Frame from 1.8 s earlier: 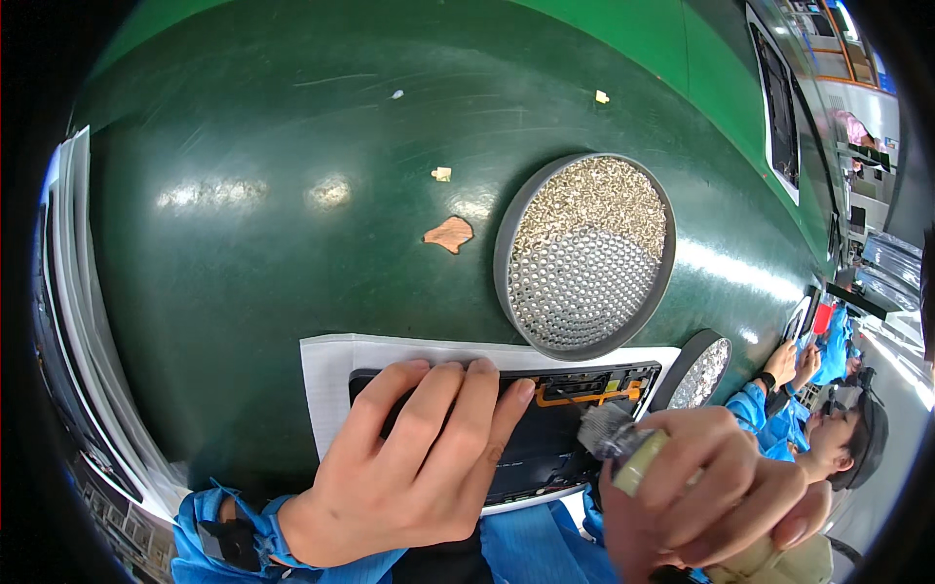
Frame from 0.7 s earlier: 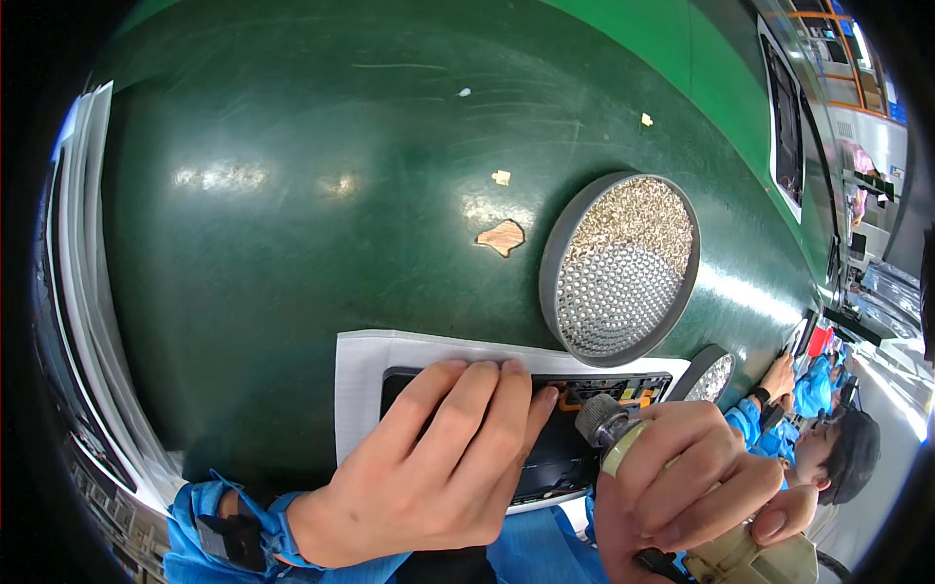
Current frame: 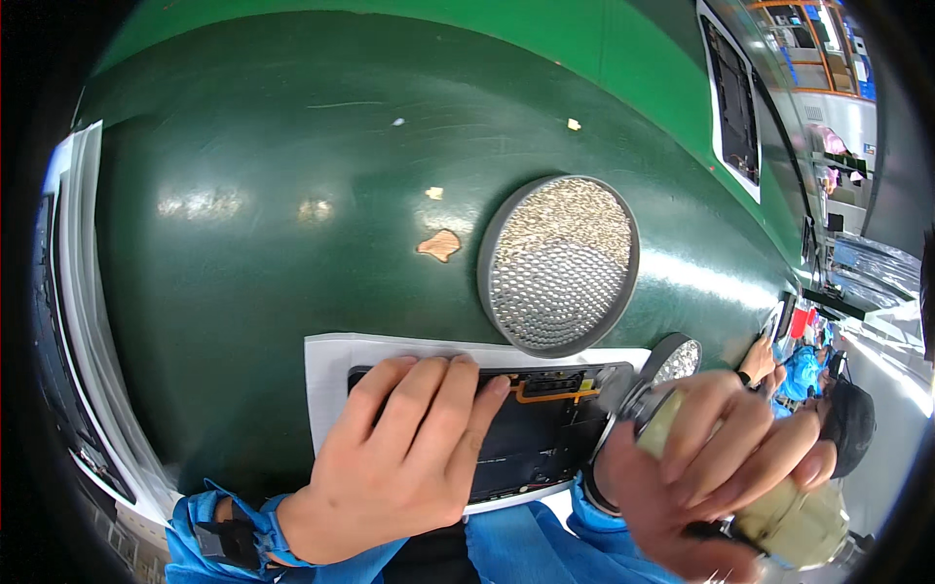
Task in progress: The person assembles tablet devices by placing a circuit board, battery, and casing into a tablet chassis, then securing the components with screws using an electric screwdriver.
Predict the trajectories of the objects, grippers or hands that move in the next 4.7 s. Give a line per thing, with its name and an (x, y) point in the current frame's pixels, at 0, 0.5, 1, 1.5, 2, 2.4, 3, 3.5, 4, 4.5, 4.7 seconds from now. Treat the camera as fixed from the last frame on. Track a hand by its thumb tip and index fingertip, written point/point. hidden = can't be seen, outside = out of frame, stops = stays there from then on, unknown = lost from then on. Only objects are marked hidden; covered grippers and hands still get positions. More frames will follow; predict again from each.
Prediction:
cream electric screwdriver: (723, 470) (738, 397) (731, 429) (712, 468) (674, 380) (682, 380) (691, 317) (817, 368) stops
black tablet chassis on white foam sheet: (489, 431) (450, 437) (443, 448) (449, 416) (486, 402) (498, 398) (463, 353) (432, 347) (400, 362) hidden outside
left hand: (467, 429)/(479, 386) (411, 427)/(452, 375) (404, 441)/(445, 391) (418, 404)/(441, 363) (469, 381)/(487, 341) (480, 380)/(498, 341) (436, 360)/(459, 315) (298, 352)/(280, 285) (249, 362)/(243, 310) (216, 383)/(190, 321) (256, 389)/(251, 353)
right hand: outside/(808, 466) (743, 572)/(839, 363) outside/(837, 395) outside/(873, 421) (670, 537)/(788, 340) (696, 579)/(841, 321) (623, 508)/(758, 260) (552, 403)/(589, 383) (547, 385)/(556, 382) outside outside

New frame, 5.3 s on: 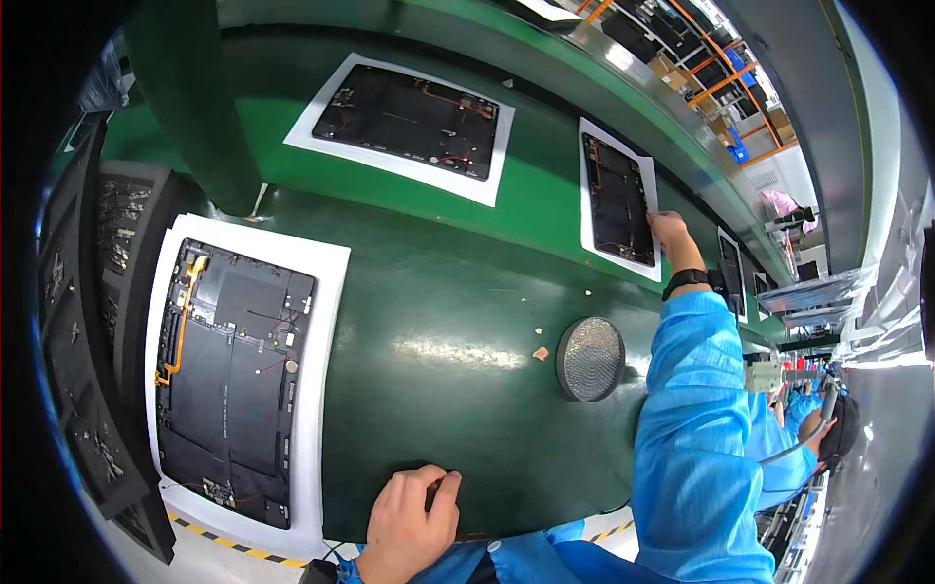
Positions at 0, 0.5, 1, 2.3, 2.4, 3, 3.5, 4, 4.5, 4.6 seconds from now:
cream electric screwdriver: (763, 377) (763, 377) (763, 377) (763, 377) (763, 377) (725, 434) (715, 413) (716, 409) (708, 436) (693, 426)
black tablet chassis on white foam sheet: (618, 200) (599, 213) (497, 485) (558, 454) (563, 454) (541, 464) (535, 473) (538, 469) (534, 473) (534, 476)
left hand: (442, 500)/(453, 478) (508, 492)/(507, 455) (426, 548)/(414, 503) (490, 474)/(505, 443) (504, 468)/(520, 440) (524, 432)/(555, 407) (518, 434)/(543, 411) (527, 434)/(546, 413) (527, 441)/(555, 412) (527, 445)/(554, 414)
right hand: (634, 211)/(640, 219) (632, 233)/(628, 241) (550, 514)/(545, 508) (671, 414)/(711, 406) (682, 403)/(720, 397) (735, 440)/(750, 420) (732, 426)/(736, 391) (725, 417)/(732, 390) (720, 455)/(734, 414) (700, 452)/(720, 408)

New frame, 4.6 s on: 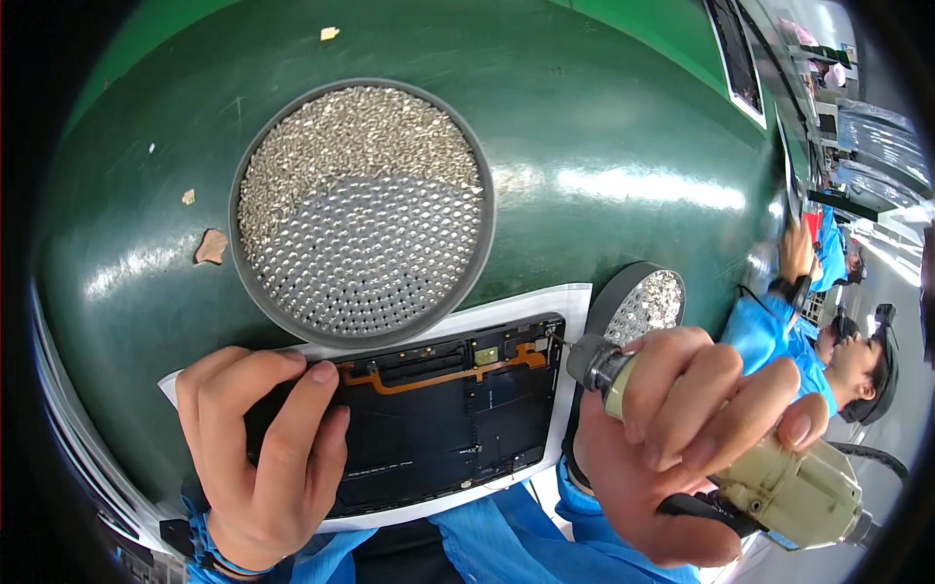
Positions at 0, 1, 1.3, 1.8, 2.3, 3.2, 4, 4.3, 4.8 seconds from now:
cream electric screwdriver: (723, 445) (745, 468) (709, 514) (701, 485) (725, 485) (687, 437) (601, 520) (592, 512) (601, 525)
black tablet chassis on white foam sheet: (413, 419) (393, 444) (371, 445) (373, 437) (357, 447) (336, 441) (350, 437) stops
left hand: (318, 418)/(324, 371) (343, 433)/(353, 386) (327, 421)/(339, 380) (336, 433)/(336, 386) (341, 434)/(330, 386) (348, 444)/(345, 386) (356, 449)/(352, 385) (354, 447)/(349, 378) (350, 429)/(330, 391)
right hand: outside/(811, 429) outside/(830, 456) unknown

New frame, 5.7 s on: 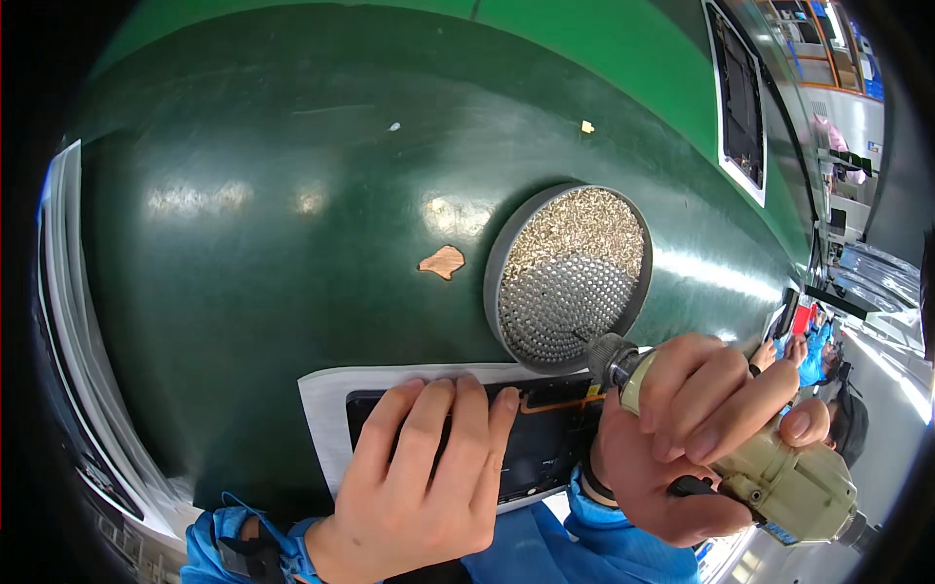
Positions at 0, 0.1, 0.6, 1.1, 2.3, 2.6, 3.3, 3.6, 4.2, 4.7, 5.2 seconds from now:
cream electric screwdriver: (723, 441) (732, 459) (680, 493) (695, 495) (852, 506) stops
black tablet chassis on white foam sheet: (482, 445) (485, 457) (488, 471) (508, 492) (495, 462) (516, 541) hidden hidden hidden hidden hidden
black tablet chassis on white foam sheet: (739, 102) (739, 102) (739, 102) (739, 102) (739, 102) (739, 102) (739, 102) (690, 49) outside (332, 480) (466, 430)
left hand: (486, 452)/(505, 401) (494, 448)/(509, 404) (519, 434)/(516, 413) (537, 436)/(528, 422) (341, 440)/(320, 425) (297, 485)/(280, 463) (295, 456)/(271, 447) (300, 452)/(289, 446) (373, 506)/(382, 509) outside/(235, 529) (358, 495)/(369, 436)
right hand: (705, 572)/(809, 425) (721, 583)/(810, 449) outside/(791, 514) outside/(788, 518) (581, 425)/(590, 419) (633, 455)/(632, 455) outside (711, 77)/(733, 106) (711, 56)/(694, 67) (461, 557)/(457, 525) (581, 489)/(590, 481)

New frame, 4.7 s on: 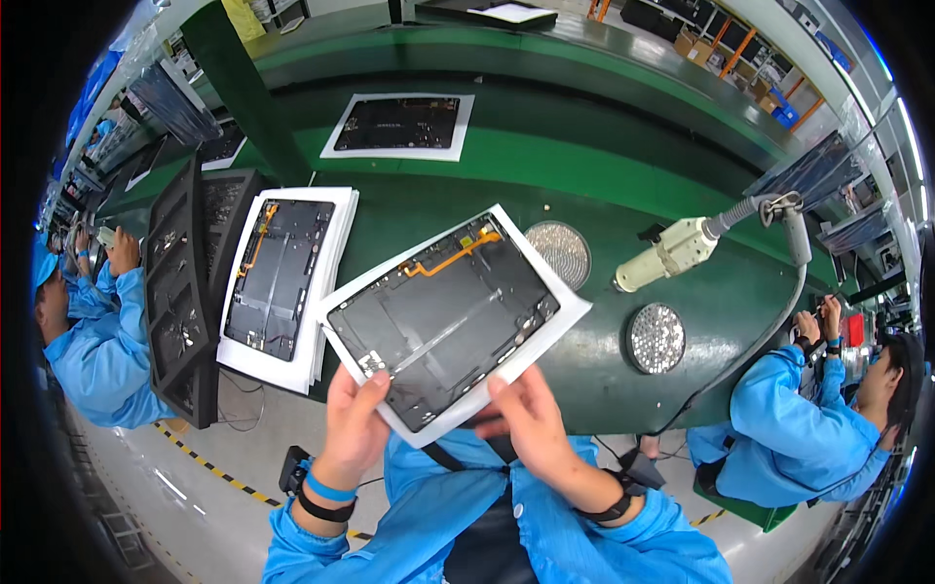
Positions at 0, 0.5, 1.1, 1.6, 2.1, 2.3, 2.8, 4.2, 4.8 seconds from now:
cream electric screwdriver: (668, 254) (668, 254) (668, 254) (692, 270) (675, 305) (673, 303) (666, 298) (600, 260) (603, 264)
black tablet chassis on white foam sheet: (444, 321) (517, 357) (519, 359) (536, 358) (520, 373) (518, 376) (518, 377) (535, 378) (532, 379)
left hand: (383, 374)/(385, 338) (450, 360)/(462, 342) (439, 341)/(440, 311) (479, 309)/(492, 293) (461, 310)/(469, 296) (456, 305)/(464, 295) (455, 305)/(462, 297) (489, 329)/(502, 304) (503, 346)/(524, 320)
right hand: (498, 375)/(501, 375) (593, 393)/(603, 397) (601, 387)/(613, 386) (705, 283)/(737, 279) (681, 347)/(720, 324) (682, 343)/(716, 321) (672, 335)/(711, 316) (631, 300)/(657, 269) (649, 306)/(665, 281)

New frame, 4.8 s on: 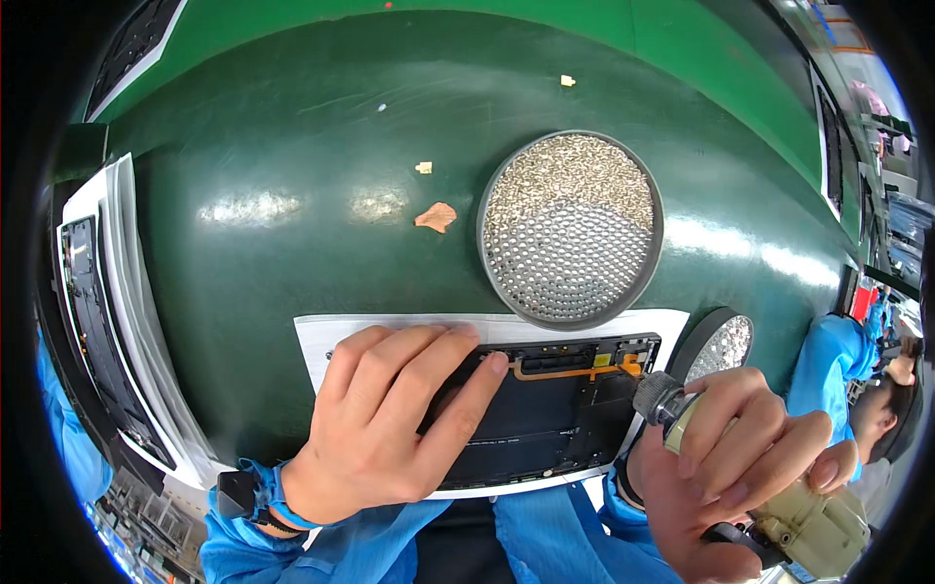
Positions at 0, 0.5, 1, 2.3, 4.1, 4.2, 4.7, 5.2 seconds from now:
cream electric screwdriver: (760, 479) (752, 456) (758, 451) (747, 464) (664, 566) (662, 567) (661, 569) (652, 575)
left hand: (446, 398)/(485, 357) (459, 400)/(483, 357) (449, 402)/(485, 356) (455, 418)/(493, 363) (497, 461)/(516, 438) (498, 458)/(518, 436) (500, 459)/(521, 434) (513, 479)/(502, 444)
right hand: (773, 520)/(828, 464) (722, 572)/(855, 439) (723, 572)/(858, 427) outside/(882, 456) outside outside outside outside

